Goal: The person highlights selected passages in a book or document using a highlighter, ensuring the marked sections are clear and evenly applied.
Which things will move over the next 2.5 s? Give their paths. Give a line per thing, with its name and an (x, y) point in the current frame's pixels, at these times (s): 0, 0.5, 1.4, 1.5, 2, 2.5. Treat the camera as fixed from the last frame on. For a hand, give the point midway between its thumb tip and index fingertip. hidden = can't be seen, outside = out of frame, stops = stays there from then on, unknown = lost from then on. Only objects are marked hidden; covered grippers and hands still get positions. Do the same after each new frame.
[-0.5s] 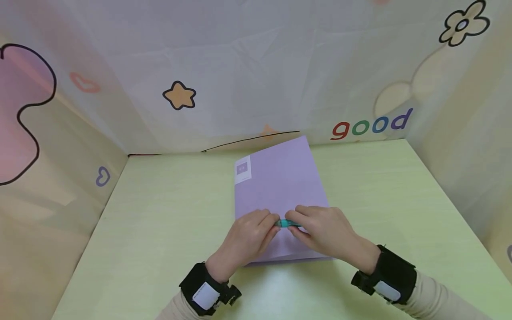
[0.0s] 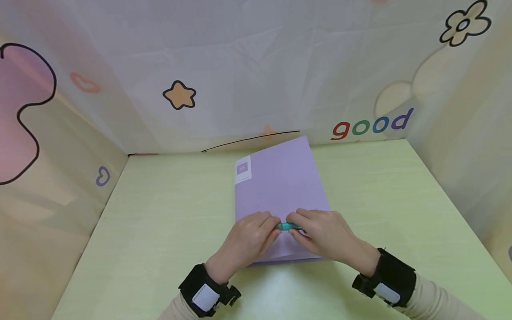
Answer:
teal highlighter pen: (293, 227) (292, 225) (325, 182) (331, 178) (347, 182) (352, 191)
left hand: (282, 223) (277, 220) (274, 214) (273, 215) (267, 221) (264, 223)
right hand: (291, 223) (290, 223) (323, 182) (328, 179) (345, 183) (349, 190)

